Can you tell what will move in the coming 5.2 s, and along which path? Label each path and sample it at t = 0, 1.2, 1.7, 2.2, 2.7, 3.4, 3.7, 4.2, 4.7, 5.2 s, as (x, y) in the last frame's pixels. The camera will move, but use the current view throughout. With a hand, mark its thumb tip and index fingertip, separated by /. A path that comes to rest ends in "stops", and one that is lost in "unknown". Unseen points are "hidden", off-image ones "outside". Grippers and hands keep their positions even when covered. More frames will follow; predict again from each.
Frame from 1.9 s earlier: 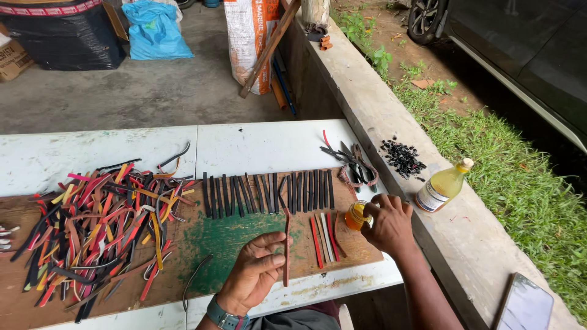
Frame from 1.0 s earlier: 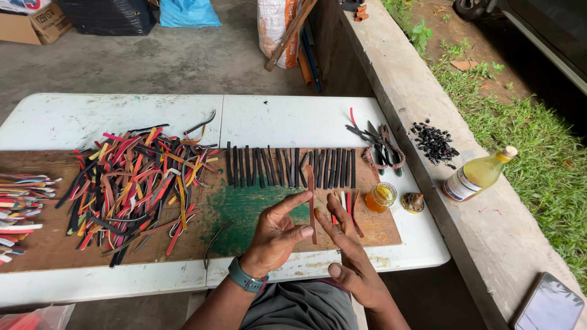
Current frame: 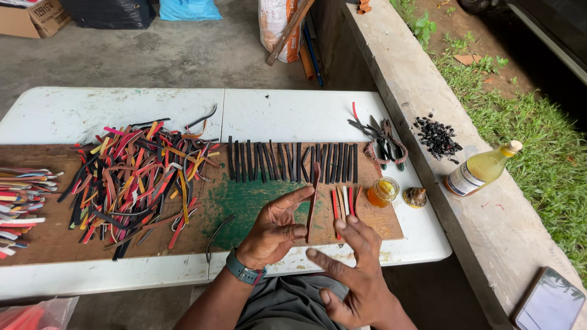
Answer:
brown leather strip: (312, 203) (307, 225) (329, 215) (323, 214) (329, 211) stops
crimson leather strip: hidden hidden hidden hidden hidden hidden hidden (181, 162) (166, 145) (261, 186)
left hand: (304, 230)/(311, 190) (303, 222)/(310, 210) (328, 207)/(327, 204) (319, 206)/(316, 197) (191, 185)/(195, 180) (187, 170)/(186, 169) (185, 171)/(184, 172) (167, 177)/(163, 178) (167, 156)/(165, 152) (252, 197)/(254, 183)
right hand: (319, 286)/(310, 246) (374, 235)/(376, 202) (428, 252)/(434, 226) (409, 248)/(414, 226) (398, 234)/(411, 218) (396, 205)/(404, 184) (380, 207)/(387, 187) (382, 209)/(388, 193) (401, 210)/(405, 189) (375, 220)/(374, 193)

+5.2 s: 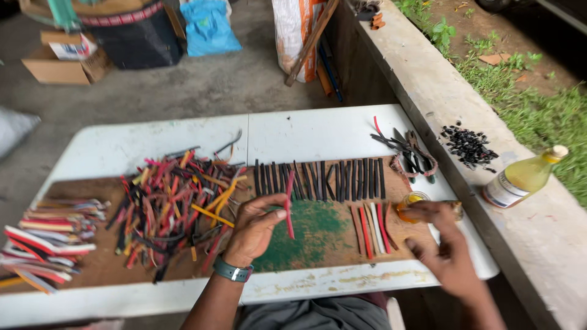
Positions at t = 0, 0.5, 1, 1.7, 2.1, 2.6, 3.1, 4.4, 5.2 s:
crimson leather strip: (290, 204) (339, 257) (335, 258) (331, 251) (340, 249) (343, 259) (340, 256) (348, 241) (347, 244)
left hand: (280, 215)/(283, 200) (332, 263)/(344, 235) (328, 264)/(340, 235) (327, 253)/(336, 225) (334, 252)/(343, 225) (339, 258)/(350, 231) (336, 256)/(346, 229) (337, 261)/(349, 222) (334, 268)/(351, 223)
right hand: (409, 244)/(407, 215) (384, 278)/(370, 229) (372, 278)/(360, 236) (424, 223)/(424, 206) (410, 244)/(410, 213) (387, 286)/(369, 231) (373, 284)/(364, 232) (359, 293)/(347, 256) (358, 301)/(349, 279)

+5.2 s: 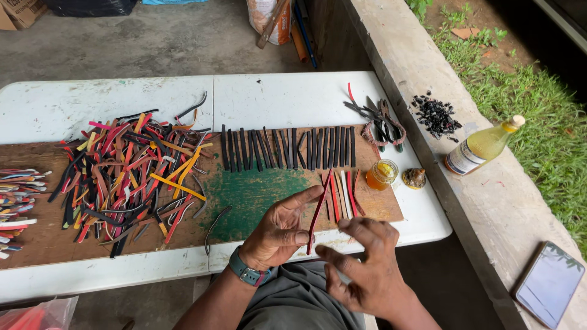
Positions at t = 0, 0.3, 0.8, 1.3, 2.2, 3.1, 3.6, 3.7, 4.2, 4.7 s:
crimson leather strip: (318, 211) (317, 214) (308, 230) (326, 204) stops
orange-red leather strip: hidden hidden hidden hidden hidden hidden (158, 201) (147, 192) (212, 203) (215, 201)
left hand: (304, 236)/(320, 190) (305, 239)/(321, 192) (304, 234)/(310, 212) (323, 196)/(322, 191) (208, 193)/(209, 191) (184, 223)/(177, 207) (157, 202)/(155, 202) (143, 205)/(136, 195) (208, 210)/(205, 192) (155, 195)/(140, 160)
right hand: (330, 265)/(319, 245) (324, 270)/(310, 246) (369, 234)/(375, 200) (407, 236)/(423, 209) (395, 228)/(405, 205) (381, 191)/(387, 172) (393, 191)/(399, 172) (396, 189)/(404, 169) (395, 190)/(402, 171) (380, 200)/(388, 175)

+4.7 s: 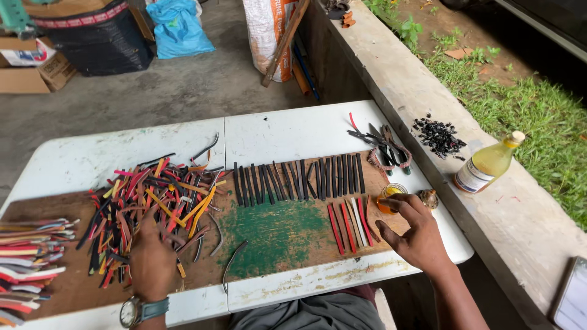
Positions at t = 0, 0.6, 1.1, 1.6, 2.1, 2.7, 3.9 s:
orange-red leather strip: (222, 239) (224, 235) (313, 268) (316, 271) (312, 264) (322, 254) (318, 267)
left hand: (165, 238)/(150, 207) (221, 238)/(222, 227) (304, 267)/(313, 241) (308, 272)/(318, 245) (305, 266)/(309, 243) (313, 266)/(320, 233) (309, 276)/(320, 237)
right hand: (380, 225)/(385, 199) (354, 246)/(349, 215) (350, 284)/(329, 239) (342, 273)/(337, 226) (393, 209)/(394, 192) (381, 260)/(358, 214) (351, 286)/(333, 233)

